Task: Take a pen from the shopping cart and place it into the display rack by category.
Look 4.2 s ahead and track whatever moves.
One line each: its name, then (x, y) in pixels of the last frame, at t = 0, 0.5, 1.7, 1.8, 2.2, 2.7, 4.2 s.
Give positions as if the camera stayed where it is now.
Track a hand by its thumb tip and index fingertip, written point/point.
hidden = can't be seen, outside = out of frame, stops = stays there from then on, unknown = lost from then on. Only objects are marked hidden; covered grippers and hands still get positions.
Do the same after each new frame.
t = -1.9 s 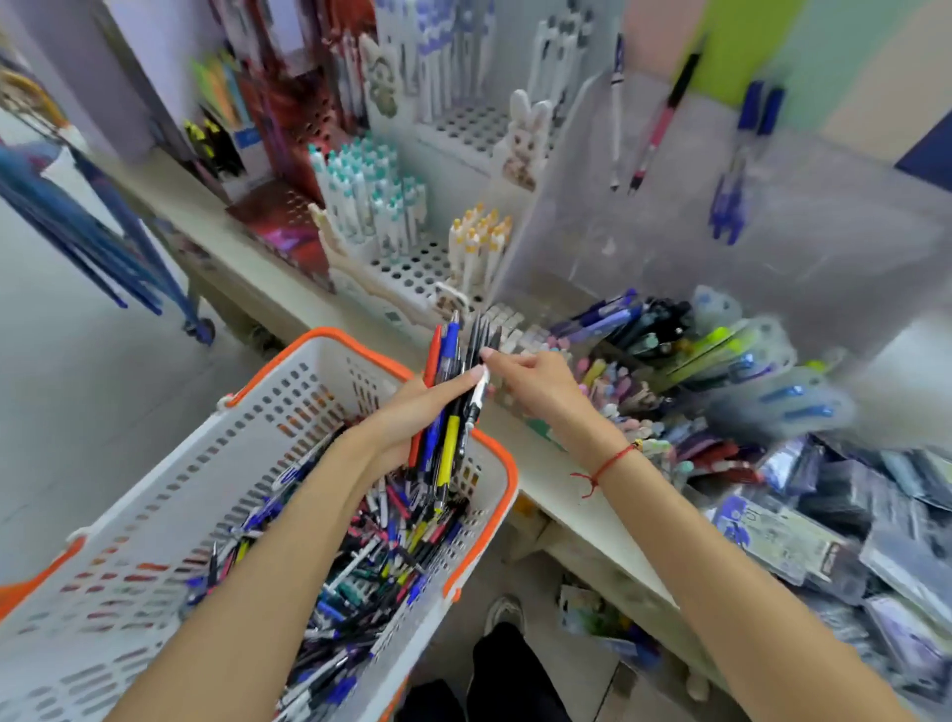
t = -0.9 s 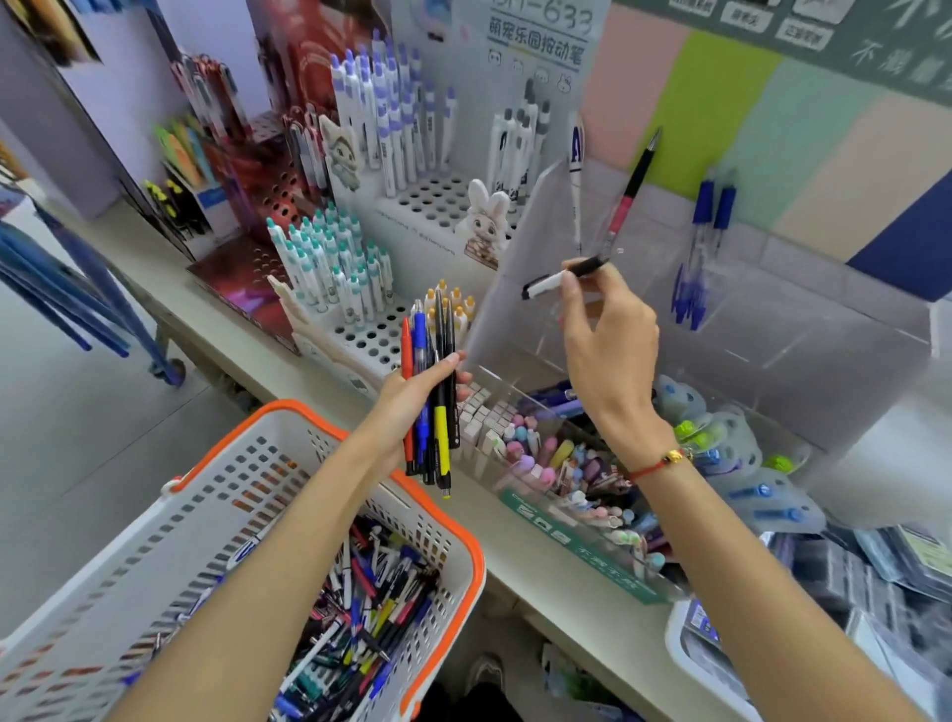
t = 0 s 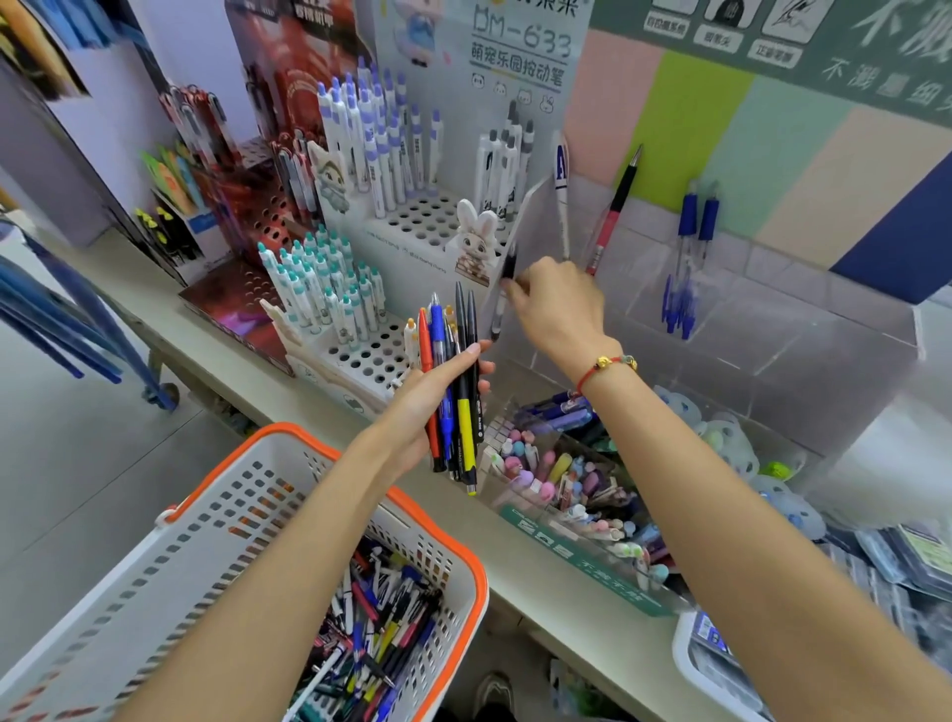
bunch of assorted colored pens: (451, 384) (449, 389) (496, 383) (497, 385) (510, 398) (486, 385) (535, 365)
white pen with black grip: (503, 292) (511, 289) (522, 280) stops
slim black pen: hidden hidden (576, 305) (581, 297) (591, 295) (604, 291) (604, 291)
slim black pen: hidden hidden hidden hidden (548, 364) (628, 277) (603, 297)
yellow pen with black grip: (464, 417) (461, 420) (518, 420) (517, 420) (526, 423) (516, 399) (645, 330)
red-orange pen: (430, 384) (427, 389) (475, 378) (474, 379) (492, 379) (467, 376) (512, 356)
left hand: (481, 347)/(493, 343) (480, 354)/(494, 348) (534, 353)/(548, 350) (535, 354)/(548, 350) (551, 356)/(566, 369) (513, 337)/(526, 342) (557, 320)/(568, 318)
right hand: (509, 270)/(525, 300) (533, 272)/(540, 284) (582, 299)/(580, 292) (586, 284)/(596, 265) (550, 305)/(551, 317) (656, 234)/(657, 235) (634, 331)/(644, 336)

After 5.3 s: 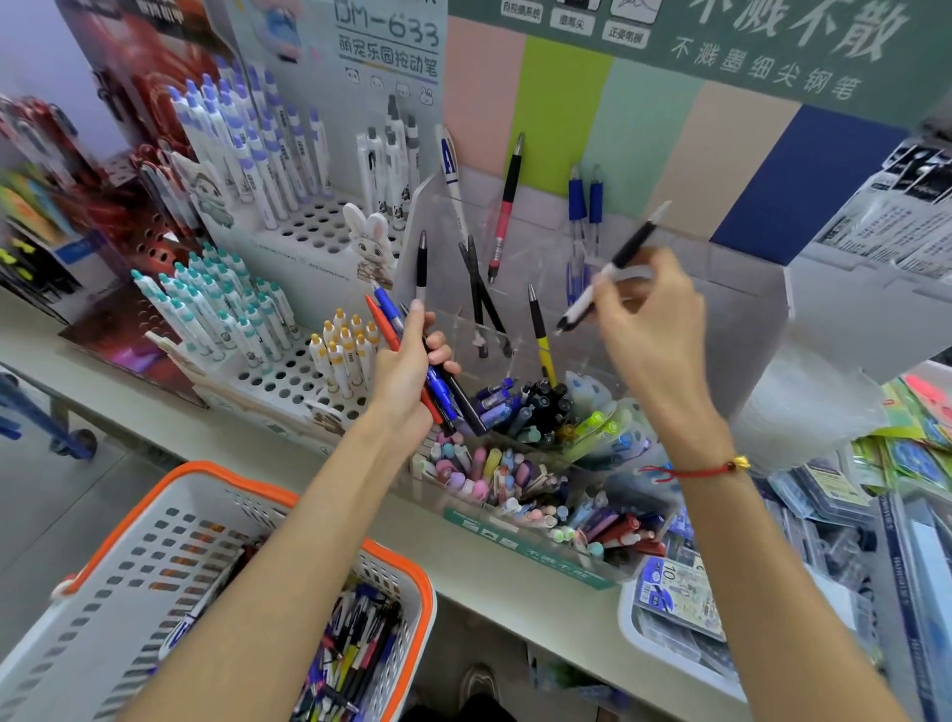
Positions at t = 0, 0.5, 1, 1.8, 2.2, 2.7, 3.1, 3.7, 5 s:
bunch of assorted colored pens: (425, 360) (487, 370) (490, 364) (470, 353) (489, 338) (499, 338) (514, 328) (466, 339) (415, 346)
white pen with black grip: (613, 268) (606, 340) stops
clear blue pen: hidden (487, 359) (503, 359) (634, 235) (600, 208) (585, 226) stops
slim black pen: hidden hidden hidden (481, 346) (503, 343) (515, 327) (541, 323) (582, 250) (482, 296)
white pen with black grip: hidden hidden hidden hidden hidden (546, 343) (532, 342) (513, 341) (561, 289)
clear blue pen: hidden hidden hidden hidden hidden hidden hidden (464, 337) (424, 354)
red-orange pen: (403, 357) (461, 360) (477, 365) (442, 338) (464, 328) (473, 332) (494, 323) (447, 330) (402, 342)
left hand: (425, 302)/(440, 319) (498, 323)/(515, 320) (508, 325)/(522, 311) (459, 298)/(473, 288) (490, 290)/(505, 280) (492, 288)/(514, 274) (520, 278)/(548, 257) (474, 289)/(489, 287) (422, 294)/(450, 289)
right hand: (600, 269)/(605, 265) (593, 344)/(614, 357) (488, 389)/(518, 370) (608, 307)/(622, 294) (593, 236)/(611, 253) (534, 278)/(543, 292) (523, 322)/(539, 322) (565, 254)/(562, 261) (540, 319)/(543, 337)

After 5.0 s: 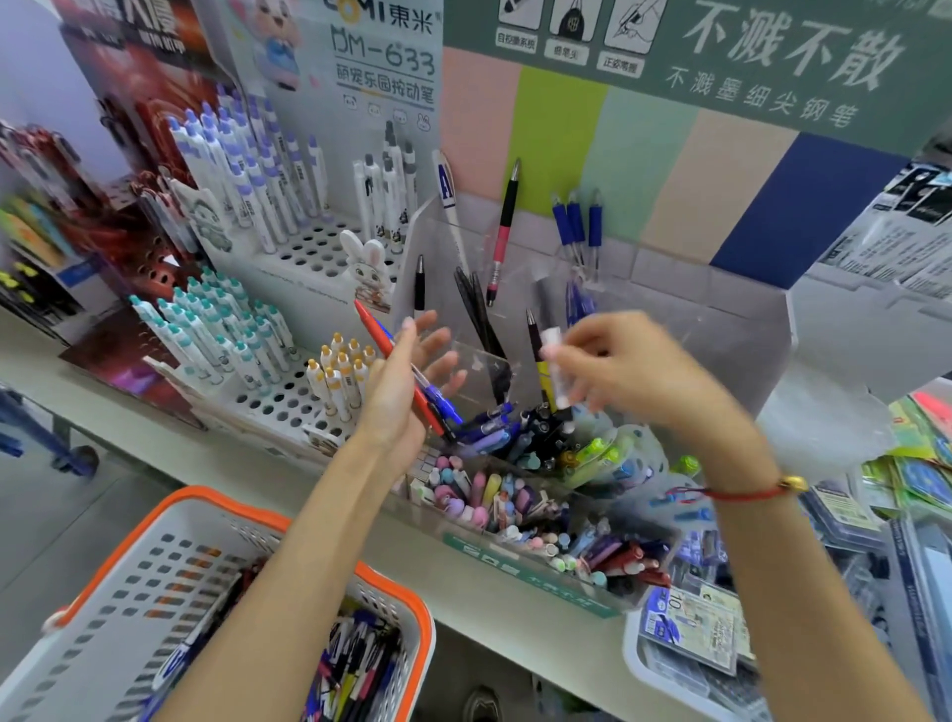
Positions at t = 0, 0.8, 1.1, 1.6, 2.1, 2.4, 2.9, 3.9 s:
bunch of assorted colored pens: (412, 372) (400, 389) (427, 380) (469, 382) (494, 373) (497, 368) hidden hidden
white pen with black grip: (552, 345) (666, 321) (654, 348) (607, 361) (605, 359) (621, 375) stops
clear blue pen: (421, 380) (401, 378) (428, 366) (474, 366) (498, 352) (504, 347) (610, 283) (577, 255)
red-orange pen: (399, 368) (396, 394) (421, 388) (462, 392) (484, 387) (485, 380) (498, 372) (494, 347)
left hand: (419, 320)/(447, 314) (383, 325)/(408, 354) (425, 331)/(443, 346) (474, 347)/(492, 345) (503, 344)/(525, 323) (508, 343)/(530, 319) (528, 333)/(555, 316) (498, 322)/(514, 303)
right hand: (538, 345)/(541, 363) (658, 315)/(653, 312) (648, 345)/(646, 341) (606, 361)/(609, 370) (599, 357)/(612, 366) (601, 357)/(613, 365) (654, 244)/(652, 244) (547, 226)/(582, 223)

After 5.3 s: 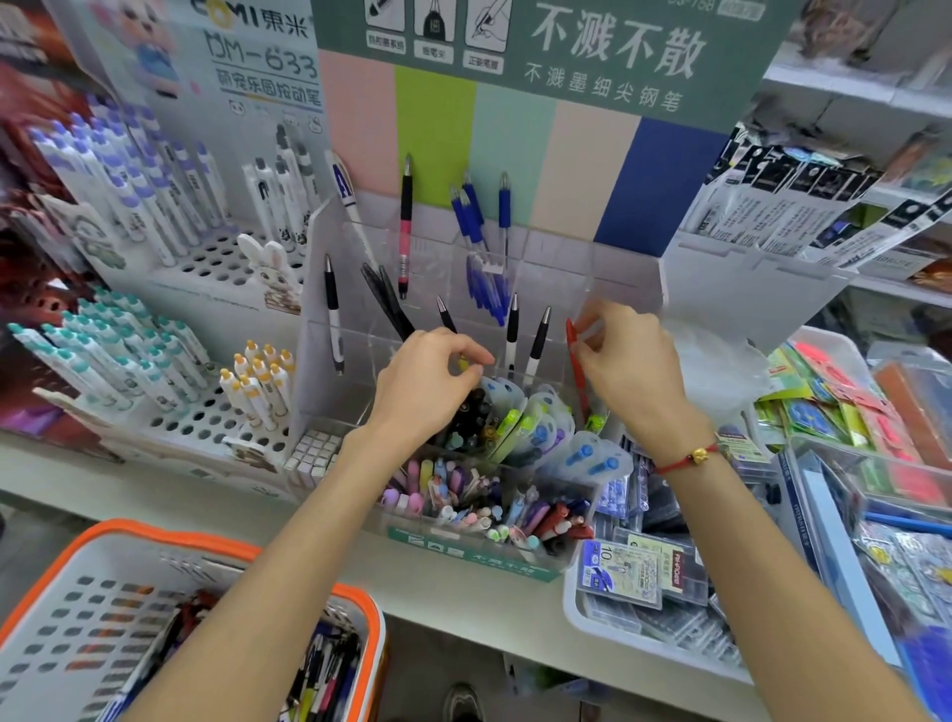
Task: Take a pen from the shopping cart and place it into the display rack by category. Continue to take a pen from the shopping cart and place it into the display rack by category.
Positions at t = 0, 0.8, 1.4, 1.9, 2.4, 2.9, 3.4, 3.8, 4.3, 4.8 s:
left hand: (479, 356)/(493, 353) (287, 508)/(300, 503) outside outside outside outside outside outside outside outside
right hand: (581, 331)/(580, 328) (336, 506)/(343, 507) outside outside outside outside outside outside outside outside

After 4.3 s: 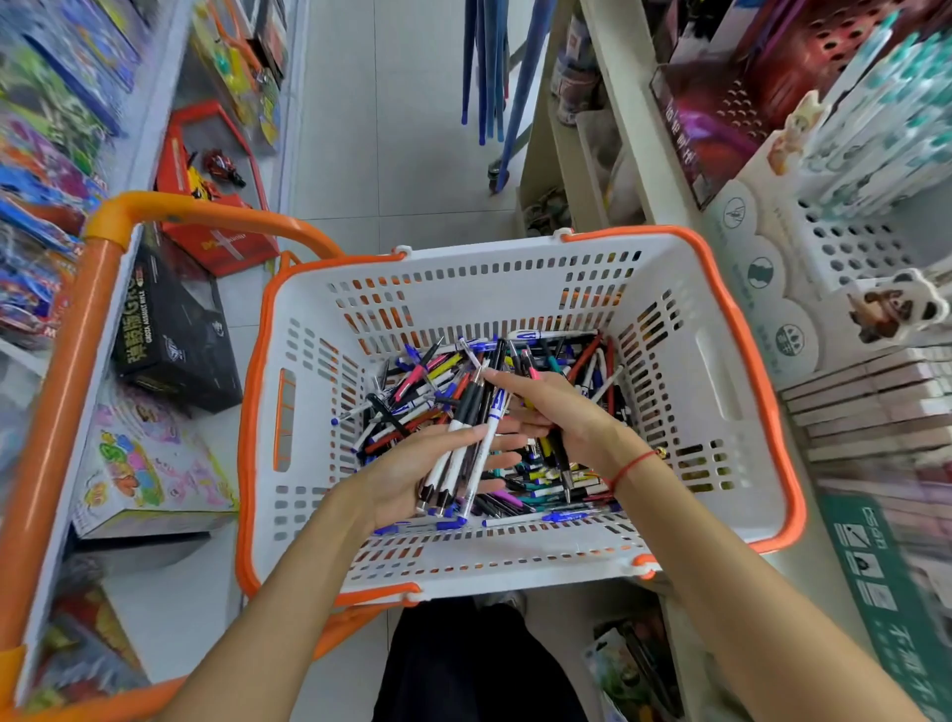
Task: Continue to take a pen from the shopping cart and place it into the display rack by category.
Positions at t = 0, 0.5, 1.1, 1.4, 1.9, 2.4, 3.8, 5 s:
bunch of mostly black and white pens: (464, 439) (476, 433) (472, 402) (473, 392) (469, 417) (486, 432) (562, 403) outside
pink pen with black grip: (533, 380) (559, 367) (605, 378) (557, 421) (582, 434) (549, 424) (605, 411) outside
yellow pen with black grip: hidden hidden hidden hidden (570, 418) (517, 442) (584, 407) outside
slim black pen: hidden (495, 396) (518, 331) (490, 378) (490, 424) (490, 467) hidden outside
left hand: (491, 428)/(519, 427) (495, 436)/(520, 427) (484, 378)/(502, 364) (481, 368)/(508, 359) (485, 400)/(504, 403) (513, 394)/(503, 398) (592, 368)/(599, 378) outside
right hand: (481, 374)/(516, 407) (506, 349)/(502, 383) (551, 366)/(550, 375) (500, 420)/(503, 429) (559, 367)/(533, 391) (502, 401)/(508, 400) (615, 415)/(617, 405) outside

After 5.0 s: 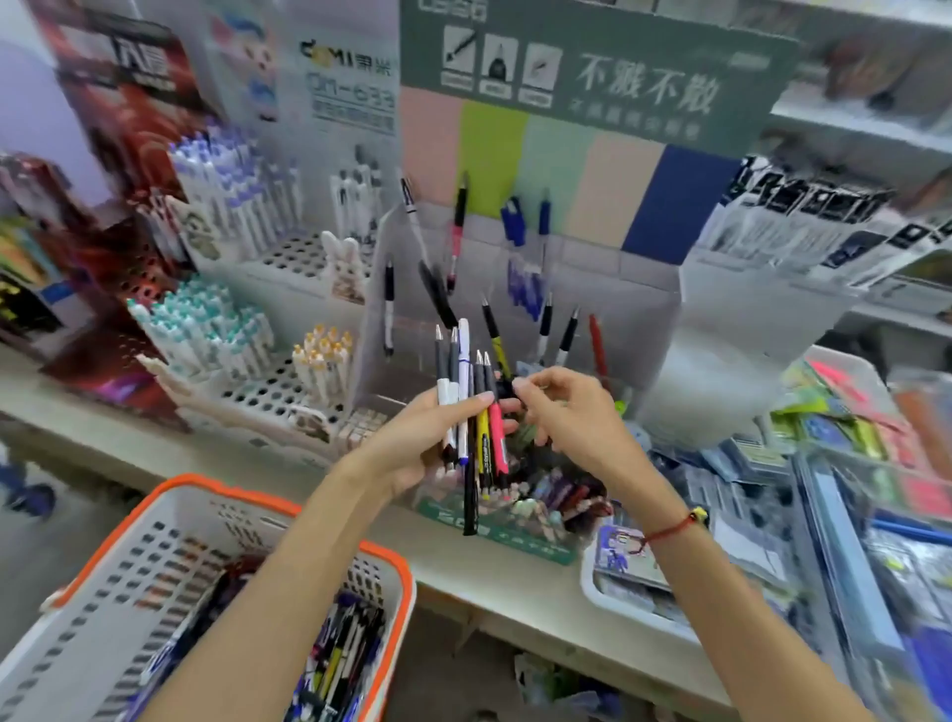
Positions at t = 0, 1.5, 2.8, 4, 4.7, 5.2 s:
bunch of mostly black and white pens: (467, 409) (493, 381) (413, 364) (429, 373) (379, 360) (360, 364)
pink pen with black grip: (495, 417) (675, 339) (460, 234) stops
yellow pen with black grip: (482, 420) (523, 362) (419, 334) (482, 312) (451, 313) (451, 313)
slim black pen: (470, 469) (511, 426) (444, 410) (464, 411) (450, 328) (450, 301)
left hand: (495, 398)/(508, 394) (513, 356)/(522, 338) (428, 337)/(440, 316) (445, 351)/(457, 329) (401, 338)/(415, 323) (375, 334)/(387, 350)
right hand: (516, 375)/(513, 390) (699, 315)/(681, 331) (432, 209)/(477, 199) (486, 306)/(499, 313) (453, 375)/(464, 381) (440, 286)/(456, 302)

